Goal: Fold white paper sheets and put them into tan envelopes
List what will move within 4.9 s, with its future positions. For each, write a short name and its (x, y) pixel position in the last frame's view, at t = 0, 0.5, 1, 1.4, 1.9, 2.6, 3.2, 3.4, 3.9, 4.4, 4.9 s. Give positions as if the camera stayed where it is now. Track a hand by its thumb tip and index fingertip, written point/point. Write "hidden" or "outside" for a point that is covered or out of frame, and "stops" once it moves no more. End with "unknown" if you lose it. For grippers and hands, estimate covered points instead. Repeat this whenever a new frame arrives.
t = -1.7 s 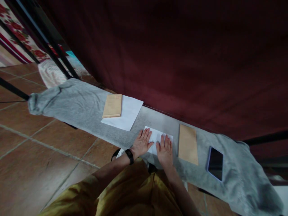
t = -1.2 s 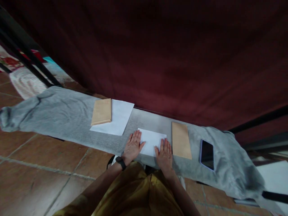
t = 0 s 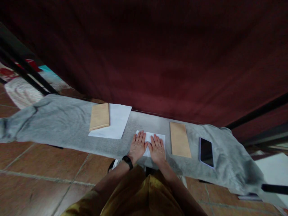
folded white paper sheet: (150, 145) (150, 145) (150, 145) (149, 144) (150, 144) (149, 144) (149, 144) (149, 144) (149, 144) (149, 144) (144, 129)
left hand: (146, 143)/(145, 134) (147, 143)/(146, 134) (146, 143)/(146, 135) (151, 154)/(150, 142) (139, 154)/(137, 142) (144, 142)/(146, 134) (138, 144)/(135, 135) (144, 152)/(145, 141) (135, 149)/(134, 142) (139, 146)/(136, 146) (139, 142)/(141, 139)
right hand: (150, 144)/(151, 137) (155, 146)/(158, 138) (156, 148)/(160, 140) (152, 157)/(153, 147) (158, 160)/(162, 149) (154, 143)/(156, 136) (155, 147)/(159, 139) (148, 156)/(152, 145) (154, 158)/(159, 147) (155, 158)/(159, 148) (163, 153)/(164, 145)

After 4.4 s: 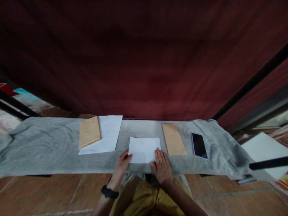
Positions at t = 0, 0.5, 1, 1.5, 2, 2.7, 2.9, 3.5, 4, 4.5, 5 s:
folded white paper sheet: (144, 150) (135, 136) (145, 156) (148, 149) stops
left hand: (134, 154)/(131, 155) (132, 150)/(134, 147) (157, 168)/(161, 163) (145, 158)/(145, 150) (144, 159)/(143, 149) (133, 153)/(131, 144) (131, 153)/(132, 145) (135, 152)/(136, 145) (144, 149)/(141, 141) stops
right hand: (152, 163)/(155, 152) (159, 156)/(159, 147) (160, 151)/(156, 150) (159, 142)/(158, 134) (150, 153)/(149, 144) (149, 153)/(149, 145) (149, 153)/(149, 145) (147, 150)/(148, 142) (152, 148)/(152, 140) (146, 148)/(146, 140) (152, 147)/(155, 139)

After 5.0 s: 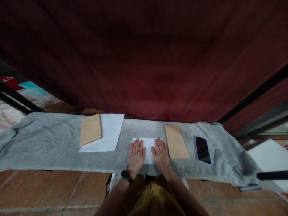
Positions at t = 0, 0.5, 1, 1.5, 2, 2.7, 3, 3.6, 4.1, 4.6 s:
left hand: (144, 150)/(143, 141) (146, 156)/(145, 146) (147, 165)/(147, 154) (146, 174)/(148, 159) (148, 170)/(150, 157) (138, 165)/(139, 153) (147, 153)/(148, 142) (141, 148)/(140, 139) (141, 143)/(142, 138) (136, 143)/(137, 142)
right hand: (154, 149)/(156, 140) (154, 148)/(157, 140) (150, 162)/(151, 150) (155, 166)/(157, 153) (153, 173)/(152, 160) (162, 173)/(161, 159) (150, 155)/(149, 145) (153, 145)/(156, 138) (150, 156)/(151, 146) (153, 154)/(151, 146)

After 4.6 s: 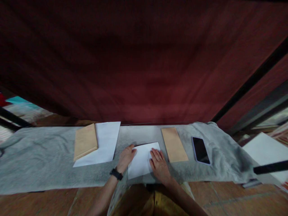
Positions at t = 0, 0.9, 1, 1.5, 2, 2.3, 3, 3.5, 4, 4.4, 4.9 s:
folded white paper sheet: (144, 160) (142, 155) (142, 154) (143, 155) (143, 156) (144, 156) (144, 155) (144, 158) (144, 157) (145, 152) (144, 153)
left hand: (134, 151)/(135, 149) (133, 166)/(131, 162) (133, 166)/(132, 162) (151, 160)/(153, 151) (146, 151)/(147, 144) (141, 168)/(142, 158) (133, 174)/(139, 162) (129, 179)/(137, 166) (132, 170)/(137, 163) (135, 159)/(135, 159) (135, 159)/(134, 162)
right hand: (152, 161)/(150, 152) (157, 170)/(149, 159) (156, 172)/(148, 161) (157, 174)/(148, 165) (157, 174)/(151, 161) (158, 174)/(150, 159) (157, 172)/(150, 160) (159, 174)/(150, 166) (160, 164)/(154, 160) (156, 158)/(154, 159) (156, 158)/(156, 161)

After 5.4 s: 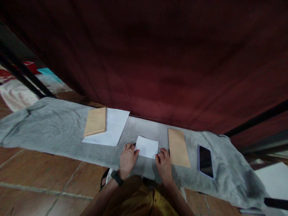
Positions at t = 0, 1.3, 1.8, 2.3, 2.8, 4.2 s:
left hand: (137, 150)/(135, 151) (145, 156)/(146, 144) (151, 151)/(150, 141) (145, 151)/(146, 141) (148, 153)/(146, 141) (147, 158)/(146, 147)
right hand: (158, 156)/(157, 157) (150, 164)/(151, 152) (151, 164)/(151, 153) (147, 154)/(148, 144) (150, 153)/(155, 143) (149, 165)/(150, 154)

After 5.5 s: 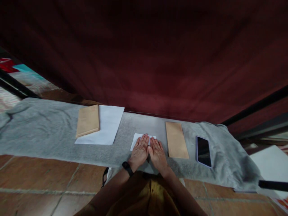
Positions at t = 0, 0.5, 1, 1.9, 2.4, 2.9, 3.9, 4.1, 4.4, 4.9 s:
folded white paper sheet: (144, 143) (145, 144) (145, 143) (144, 143) (143, 144) (144, 143) (143, 143) (144, 143) (149, 137) (145, 146)
left hand: (147, 148)/(150, 138) (144, 145)/(140, 135) (139, 144)/(136, 135) (158, 149)/(158, 138) (152, 145)/(149, 134) (141, 146)/(137, 136) (150, 155)/(156, 148) (152, 149)/(155, 148) (139, 138)/(135, 140) (139, 150)/(136, 155)
right hand: (150, 148)/(149, 140) (152, 147)/(154, 138) (154, 148)/(156, 139) (154, 161)/(151, 154) (154, 162)/(151, 154) (154, 162)/(151, 153) (159, 159)/(159, 148) (161, 159)/(161, 148) (160, 160)/(160, 149) (158, 159)/(158, 149)

